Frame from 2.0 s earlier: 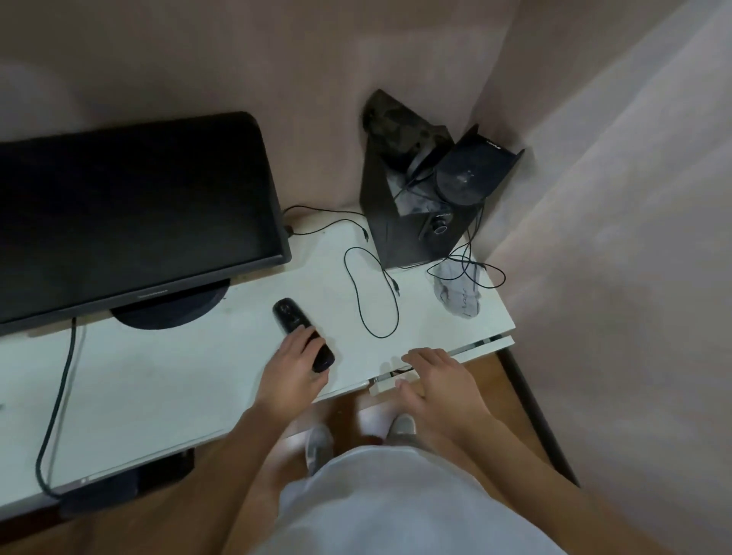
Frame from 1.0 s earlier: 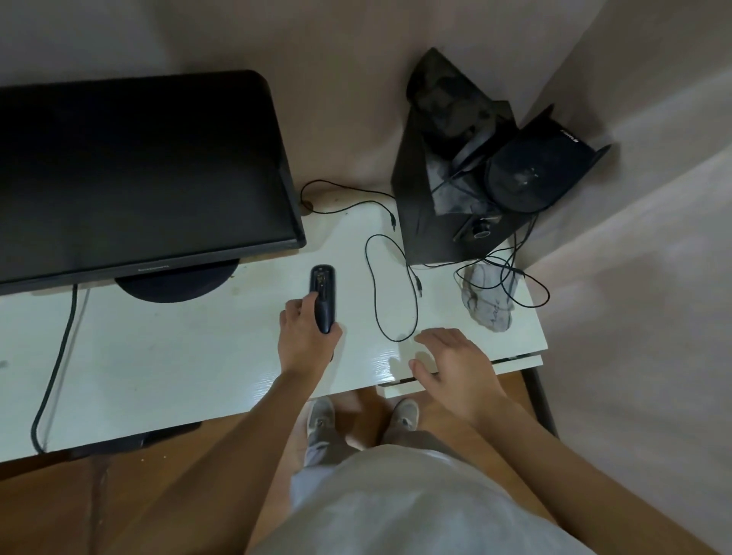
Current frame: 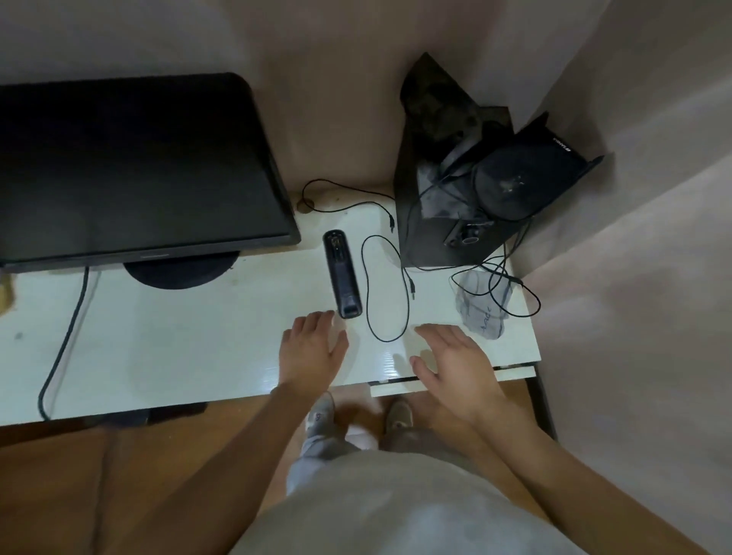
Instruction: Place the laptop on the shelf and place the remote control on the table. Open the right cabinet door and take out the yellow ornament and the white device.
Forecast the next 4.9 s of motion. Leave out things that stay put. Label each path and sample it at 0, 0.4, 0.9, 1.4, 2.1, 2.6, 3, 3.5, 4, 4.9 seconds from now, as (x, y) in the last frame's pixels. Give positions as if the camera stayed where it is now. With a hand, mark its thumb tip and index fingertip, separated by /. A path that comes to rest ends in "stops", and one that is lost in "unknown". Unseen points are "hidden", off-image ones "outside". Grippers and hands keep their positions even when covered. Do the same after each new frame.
left hand: (339, 334)/(330, 323) (323, 425)/(309, 412) (240, 552)/(222, 530) outside outside outside outside/(419, 523) unknown
right hand: (417, 357)/(418, 332) (409, 410)/(405, 376) (280, 472)/(268, 432) (284, 549)/(280, 500) outside/(502, 540) (526, 553)/(526, 497) outside/(590, 505) unknown

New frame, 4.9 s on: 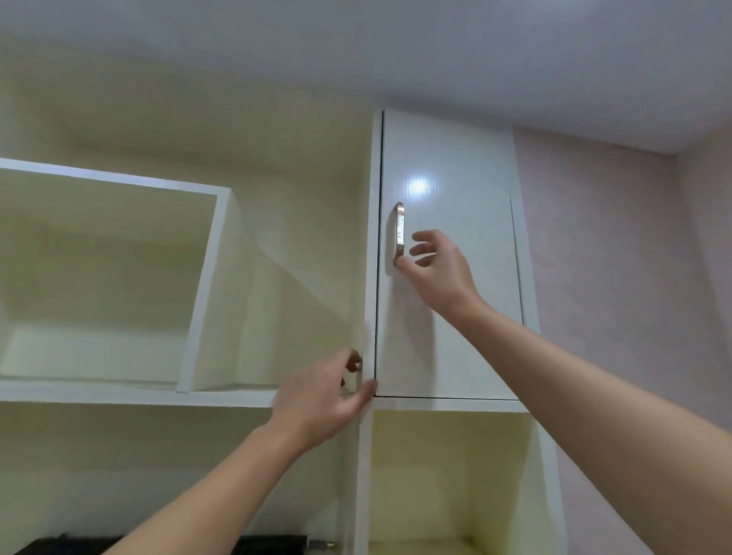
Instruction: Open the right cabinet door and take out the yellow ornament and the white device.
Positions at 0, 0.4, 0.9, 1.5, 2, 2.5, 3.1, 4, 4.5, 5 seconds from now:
white cabinet door with metal handle: (448, 257) (449, 259) (456, 256) (490, 242) (545, 218) (600, 210) (622, 221) (576, 262) stops
left hand: (375, 379)/(359, 366) (373, 389)/(360, 364) (376, 391)/(361, 365) (450, 335)/(445, 347) (543, 340)/(541, 358) (659, 343)/(614, 330) (698, 366)/(644, 340) (687, 402)/(628, 367) outside outside
right hand: (399, 254)/(413, 237) (395, 247)/(400, 230) (413, 247)/(412, 226) (449, 224)/(454, 206) (527, 206)/(533, 194) (609, 248)/(601, 236) (654, 290)/(644, 275) (678, 332)/(671, 353) outside outside

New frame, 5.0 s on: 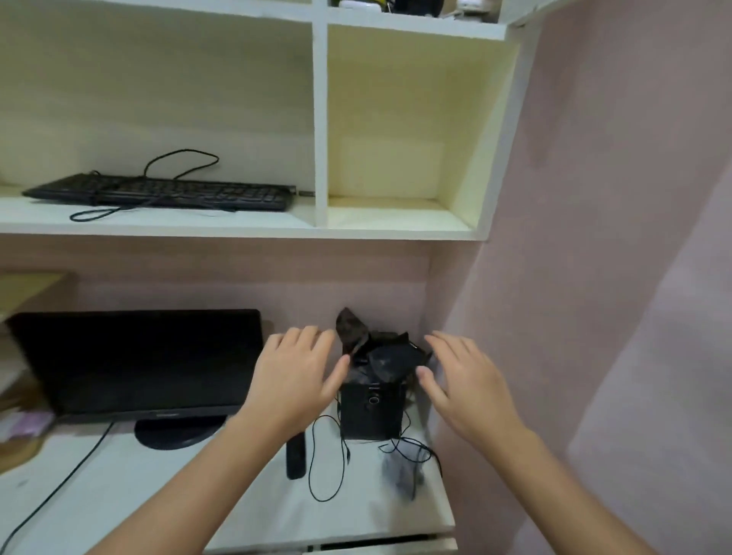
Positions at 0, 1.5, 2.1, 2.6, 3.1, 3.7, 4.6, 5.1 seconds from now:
yellow smiley ornament wrapped in black cord: outside outside outside outside outside outside (432, 105) (450, 100)
left hand: (342, 357)/(324, 348) outside outside outside outside outside (352, 19)/(347, 4) outside
right hand: (423, 366)/(430, 344) outside outside outside outside outside (418, 97)/(434, 59) (431, 95)/(449, 48)

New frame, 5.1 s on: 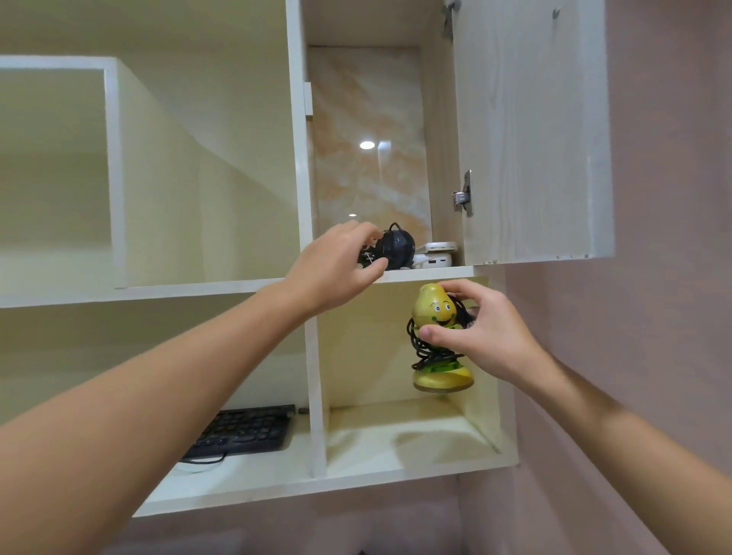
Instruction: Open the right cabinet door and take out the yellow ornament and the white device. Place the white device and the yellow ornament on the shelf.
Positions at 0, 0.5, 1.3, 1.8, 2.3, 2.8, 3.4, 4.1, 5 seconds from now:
yellow smiley ornament wrapped in black cord: (438, 338) (458, 337) (468, 336) (471, 334) (454, 347) (433, 445) outside outside outside
white rectangular device with orange and black labels: (440, 246) (440, 246) (443, 245) (437, 234) (424, 192) (354, 347) outside outside outside
left hand: (384, 258)/(378, 240) (418, 246)/(406, 224) (444, 254)/(443, 245) (433, 239)/(435, 226) (411, 187)/(407, 180) (332, 356)/(331, 339) outside outside outside
right hand: (419, 335)/(427, 293) (438, 334)/(445, 291) (452, 332)/(457, 294) (454, 328)/(461, 291) (436, 345)/(444, 299) (412, 453)/(420, 392) outside outside outside

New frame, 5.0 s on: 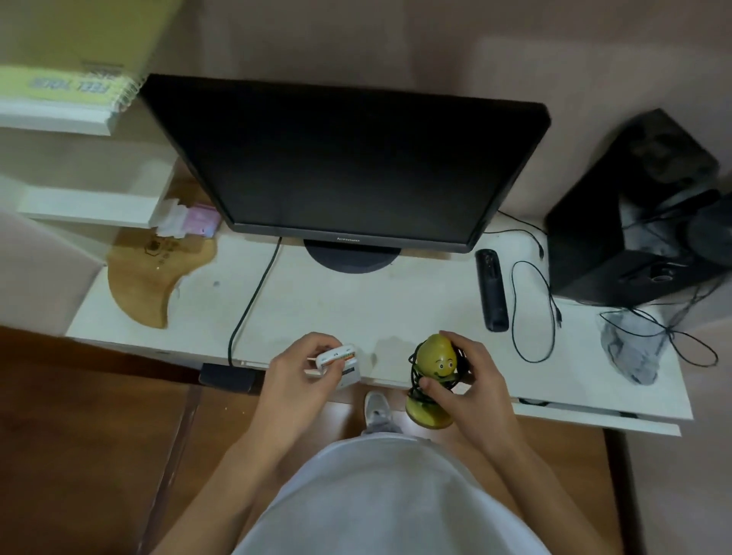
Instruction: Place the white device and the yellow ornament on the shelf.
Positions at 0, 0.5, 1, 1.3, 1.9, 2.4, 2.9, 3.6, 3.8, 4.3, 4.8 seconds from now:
yellow smiley ornament wrapped in black cord: (433, 380) (307, 313) (220, 313) (237, 341) (235, 342) (239, 341) (236, 343) (229, 342) (226, 338) (221, 329) (196, 323)
white rectangular device with orange and black labels: (341, 366) (233, 349) (132, 331) (163, 319) (192, 306) (216, 319) (210, 316) (210, 314) (212, 309) (202, 293) (200, 296)
left hand: (339, 363)/(344, 356) (226, 344)/(223, 334) (126, 323)/(119, 314) (165, 309)/(157, 305) (190, 280)/(194, 275) (213, 295)/(216, 284) (209, 314)/(209, 287) (205, 348)/(212, 301) (206, 341)/(211, 299) (198, 315)/(203, 288) (140, 328)/(146, 329)
right hand: (421, 384)/(439, 338) (301, 322)/(307, 274) (219, 316)/(239, 273) (239, 343)/(263, 303) (237, 345)/(263, 308) (243, 347)/(267, 308) (239, 348)/(263, 309) (231, 346)/(257, 309) (230, 343)/(255, 306) (222, 333)/(250, 296) (196, 326)/(217, 285)

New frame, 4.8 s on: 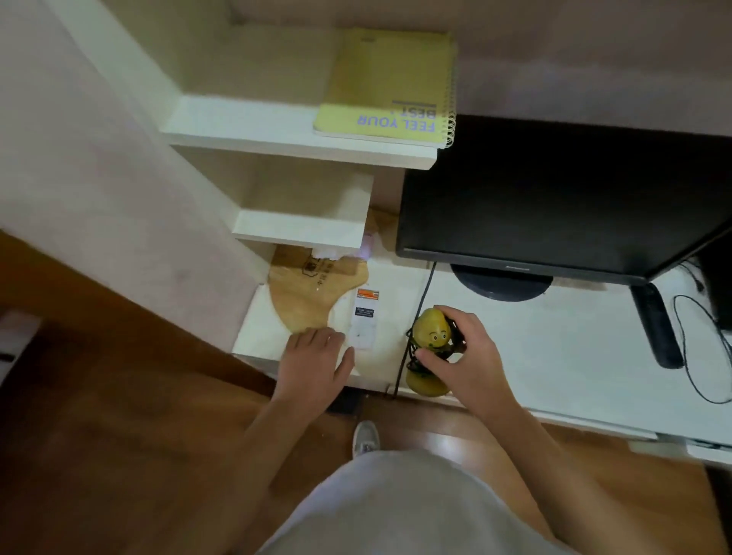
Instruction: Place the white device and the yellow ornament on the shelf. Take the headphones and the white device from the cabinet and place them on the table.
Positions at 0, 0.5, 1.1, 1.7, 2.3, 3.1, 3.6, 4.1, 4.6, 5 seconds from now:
yellow smiley ornament wrapped in black cord: (430, 350) (404, 338) (351, 231) (334, 211) (342, 213) (336, 207) (336, 207) (336, 207) hidden hidden
left hand: (348, 351)/(337, 351) (314, 358)/(300, 341) (273, 313)/(272, 305) (270, 323)/(282, 312) (267, 316)/(275, 312) (273, 353)/(268, 338) (364, 432)/(362, 410) outside/(480, 517) outside outside
right hand: (417, 353)/(436, 311) (390, 357)/(406, 291) (316, 234)/(350, 189) (298, 217)/(331, 202) (314, 242)/(340, 222) (339, 335)/(354, 314) (423, 490)/(444, 463) outside outside outside

